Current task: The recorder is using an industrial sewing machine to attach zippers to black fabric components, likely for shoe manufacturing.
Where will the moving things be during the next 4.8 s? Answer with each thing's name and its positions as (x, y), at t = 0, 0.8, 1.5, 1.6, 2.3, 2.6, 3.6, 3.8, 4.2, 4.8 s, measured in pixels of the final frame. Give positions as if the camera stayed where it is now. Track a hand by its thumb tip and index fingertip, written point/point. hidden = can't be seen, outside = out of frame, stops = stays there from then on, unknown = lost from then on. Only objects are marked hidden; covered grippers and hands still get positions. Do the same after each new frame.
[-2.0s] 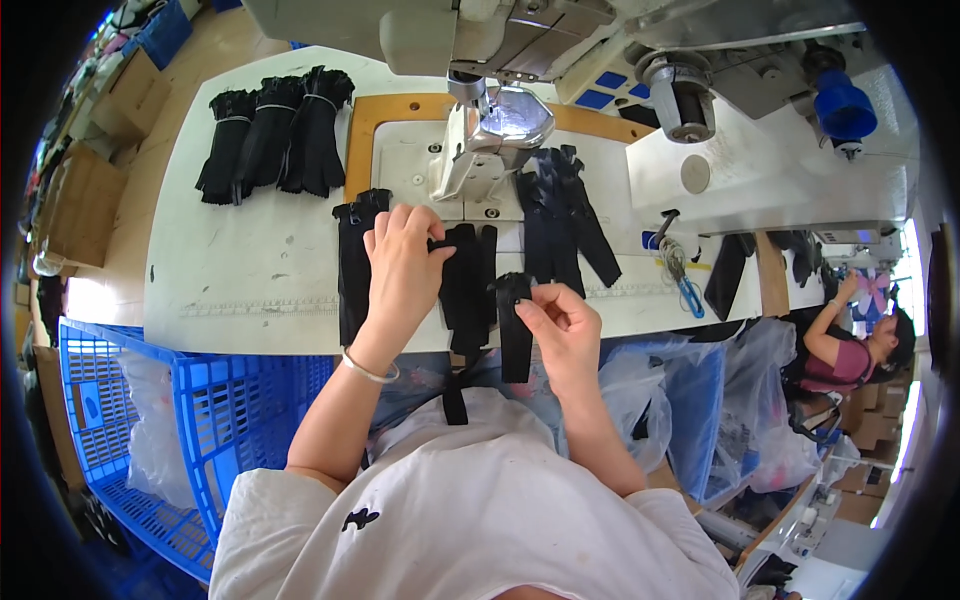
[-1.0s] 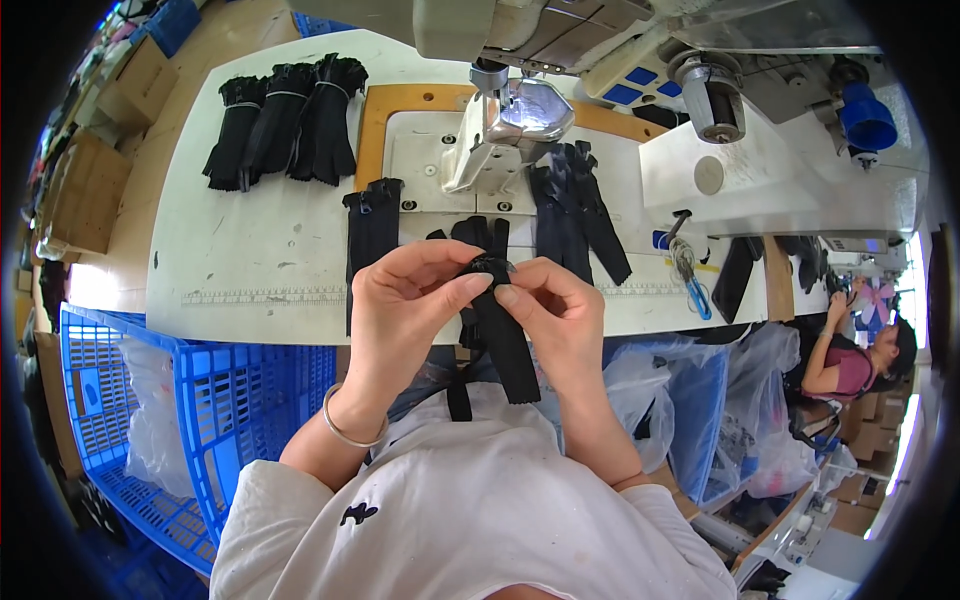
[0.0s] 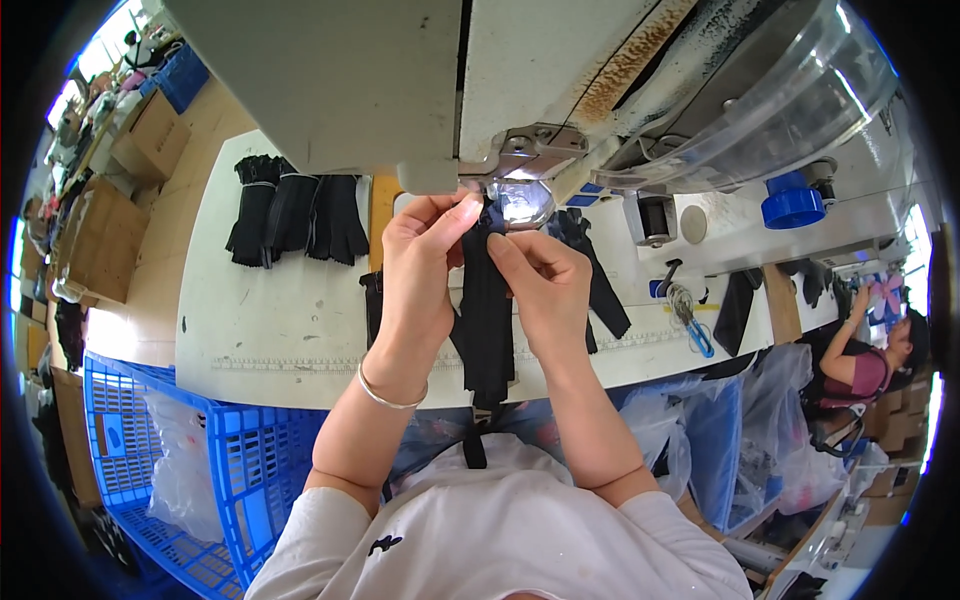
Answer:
black zipper: (485, 300) (485, 280) (491, 290) (487, 287) (485, 239) (478, 227) (399, 330) stops
black zipper: hidden hidden hidden hidden hidden hidden (641, 248) (615, 330) (494, 408) (530, 369)
left hand: (473, 199)/(472, 197) (482, 263)/(464, 256) (475, 263)/(470, 273) (477, 262)/(472, 273) (450, 156)/(444, 173) (442, 146)/(436, 158) (592, 345)/(593, 297) (606, 354)/(607, 303) (487, 384)/(481, 375) (450, 315)/(441, 304)
right hand: (492, 240)/(488, 251) (492, 304)/(498, 304) (501, 330)/(500, 322) (502, 331)/(501, 326) (504, 260)/(500, 255) (552, 314)/(545, 310) (657, 269)/(644, 272) (618, 333)/(603, 320) (518, 423)/(510, 423) (536, 361)/(536, 358)

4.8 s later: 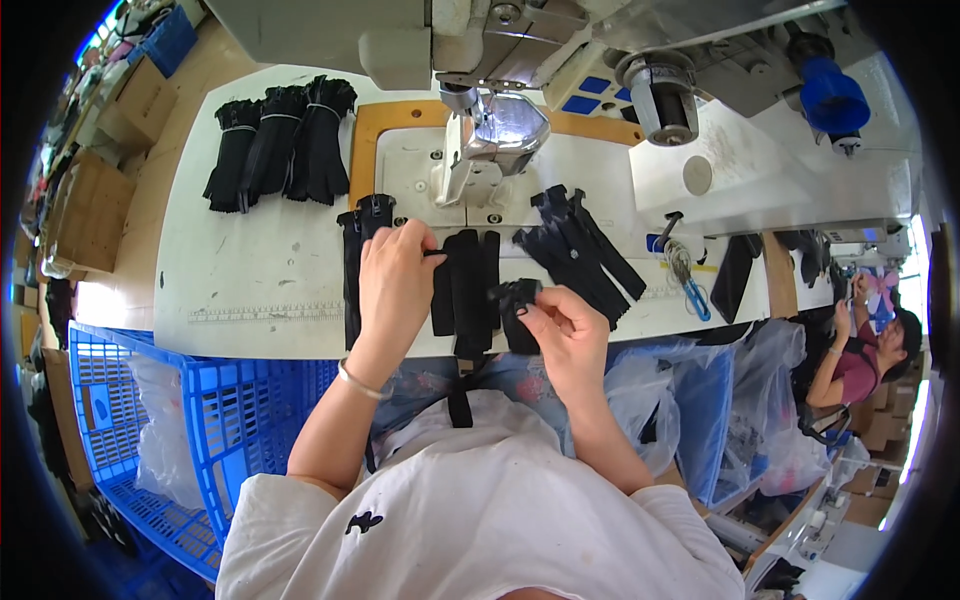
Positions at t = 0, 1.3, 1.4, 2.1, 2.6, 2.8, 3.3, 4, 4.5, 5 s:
black zipper: (519, 315) (483, 250) (482, 242) (481, 215) (477, 212) (477, 214) (475, 194) (473, 142) (389, 249) (389, 249)
left hand: (435, 256)/(425, 244) (467, 176)/(467, 165) (464, 164)/(467, 156) (451, 124)/(455, 126) (463, 198)/(452, 215) (461, 196)/(454, 206) (459, 160)/(461, 169) (427, 94)/(421, 100) (391, 247)/(377, 229) (589, 288)/(593, 237)
right hand: (525, 307)/(525, 303) (483, 219)/(484, 224) (483, 207)/(483, 214) (483, 163)/(480, 171) (478, 255)/(471, 252) (479, 255)/(476, 256) (477, 227)/(484, 247) (501, 299)/(496, 295) (581, 265)/(590, 253) (691, 250)/(674, 241)

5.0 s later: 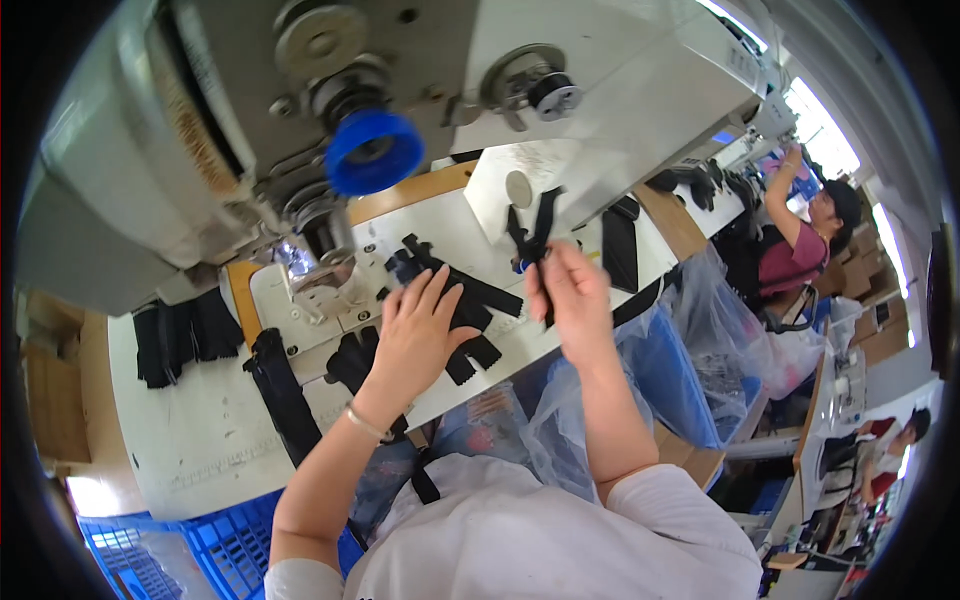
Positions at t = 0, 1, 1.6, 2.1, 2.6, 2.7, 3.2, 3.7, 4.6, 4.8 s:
black zipper: (535, 252) (462, 416) (437, 378) (415, 404) (417, 414) (419, 416) (386, 394) (352, 372) (334, 334) (333, 332)
left hand: (475, 334)/(459, 289) (407, 384)/(398, 368) (385, 337)/(365, 330) (368, 368)/(369, 346) (382, 392)/(368, 358) (378, 388)/(363, 359) (360, 374)/(349, 356) (314, 316)/(310, 304) (301, 285)/(297, 281) (319, 317)/(316, 323)
right hand: (543, 260)/(525, 260) (448, 399)/(444, 402) (443, 373)/(445, 368) (411, 383)/(415, 374) (403, 387)/(409, 377) (401, 387)/(409, 378) (392, 377)/(390, 364) (352, 330)/(356, 331) (335, 299)/(344, 299) (351, 344)/(357, 337)

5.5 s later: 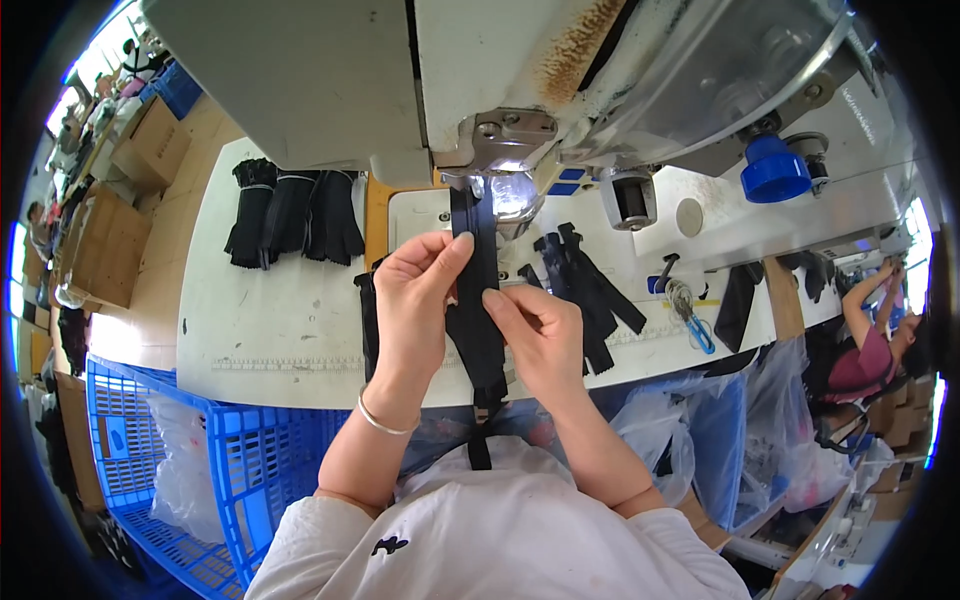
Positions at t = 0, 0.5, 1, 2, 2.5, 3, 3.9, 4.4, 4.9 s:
black zipper: (477, 270) (473, 232) (435, 242) (410, 327) (410, 327) (410, 327) (410, 327) (414, 291) (402, 299)
black zipper: hidden hidden hidden (647, 216) (641, 272) (655, 312) (518, 423) (525, 385) (517, 381)
left hand: (463, 239)/(466, 244) (448, 167)/(445, 179) (400, 191)/(400, 205) (581, 369)/(584, 309) (603, 324)/(596, 292) (576, 296)/(563, 266) (505, 404)/(493, 394) (445, 346)/(431, 309) (452, 323)/(438, 310)
right hand: (487, 296)/(492, 308) (486, 254)/(487, 267) (582, 299)/(593, 277) (648, 246)/(656, 246) (650, 264)/(636, 269) (659, 292)/(655, 270) (529, 424)/(539, 417) (528, 385)/(535, 386) (519, 375)/(524, 371)

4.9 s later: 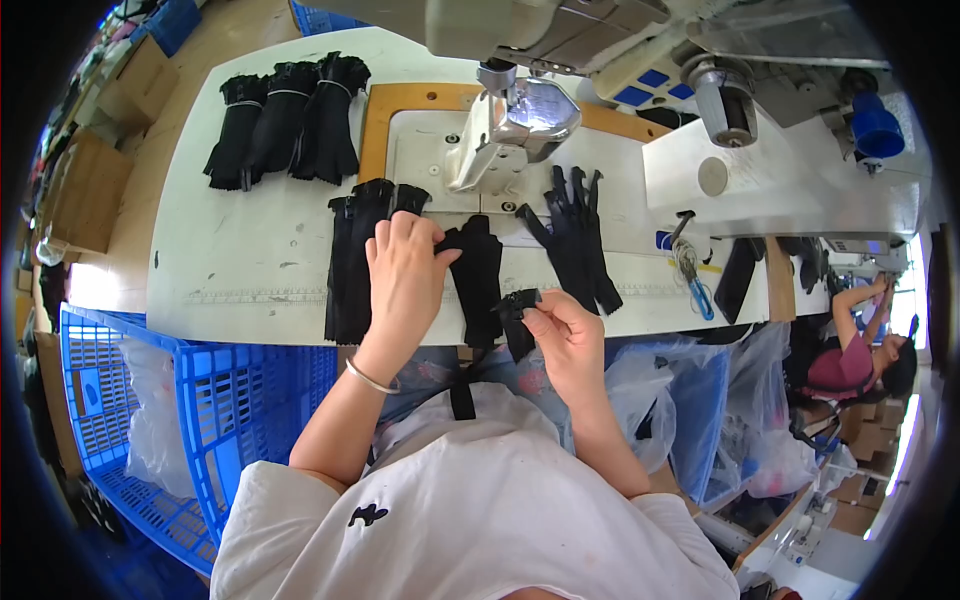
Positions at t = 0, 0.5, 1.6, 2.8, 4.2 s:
black zipper: (518, 321) (522, 319) (526, 235) (505, 195) (512, 116)
black fabric strip: (451, 252) (508, 262) hidden hidden hidden
left hand: (449, 254)/(436, 238) (489, 256)/(501, 246) (487, 149)/(488, 141) (487, 179)/(472, 190) (459, 62)/(453, 69)
right hand: (521, 315)/(525, 312) (516, 289)/(518, 284) (513, 192)/(512, 206) (489, 238)/(490, 233) (519, 290)/(513, 293)

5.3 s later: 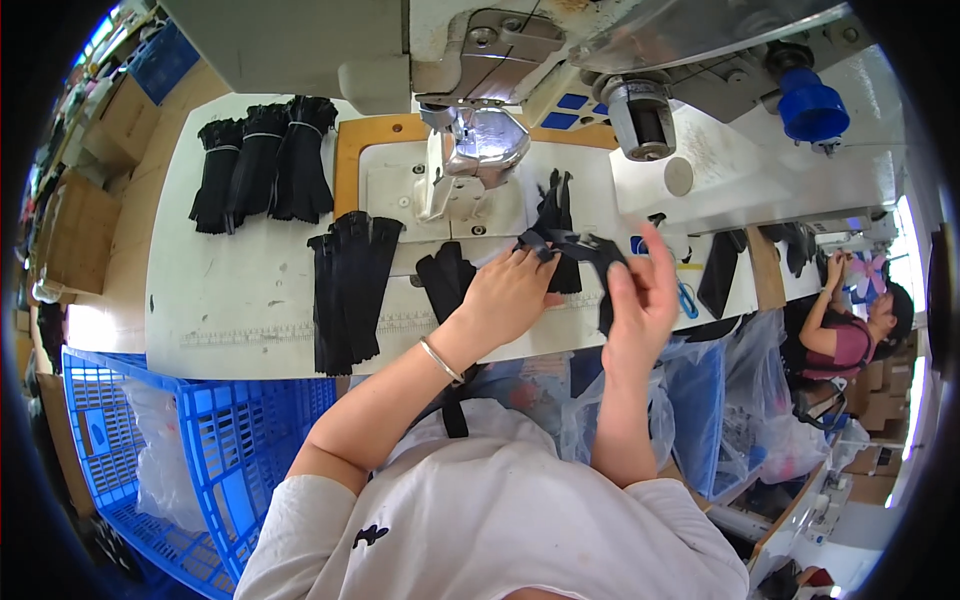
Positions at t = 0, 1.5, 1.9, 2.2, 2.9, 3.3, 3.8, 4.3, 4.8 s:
black zipper: (600, 267) (508, 336) (496, 337) (495, 344) (466, 259) (458, 247) (457, 241) (456, 236) (456, 227)
black fabric strip: (434, 285) (447, 300) (477, 280) (483, 292) hidden hidden hidden hidden hidden
left hand: (558, 303)/(553, 255) (431, 265)/(426, 255) (472, 304)/(466, 284) (471, 309)/(466, 287) (440, 163)/(444, 157) (435, 140)/(435, 142) (450, 210)/(439, 190) (445, 204)/(439, 212) (439, 139)/(433, 149)
right hand: (619, 268)/(648, 229) (510, 325)/(515, 316) (492, 321)/(498, 315) (490, 320)/(496, 315) (466, 206)/(467, 214) (465, 179)/(459, 187) (463, 263)/(468, 254) (469, 276)/(472, 279) (465, 203)/(464, 220)

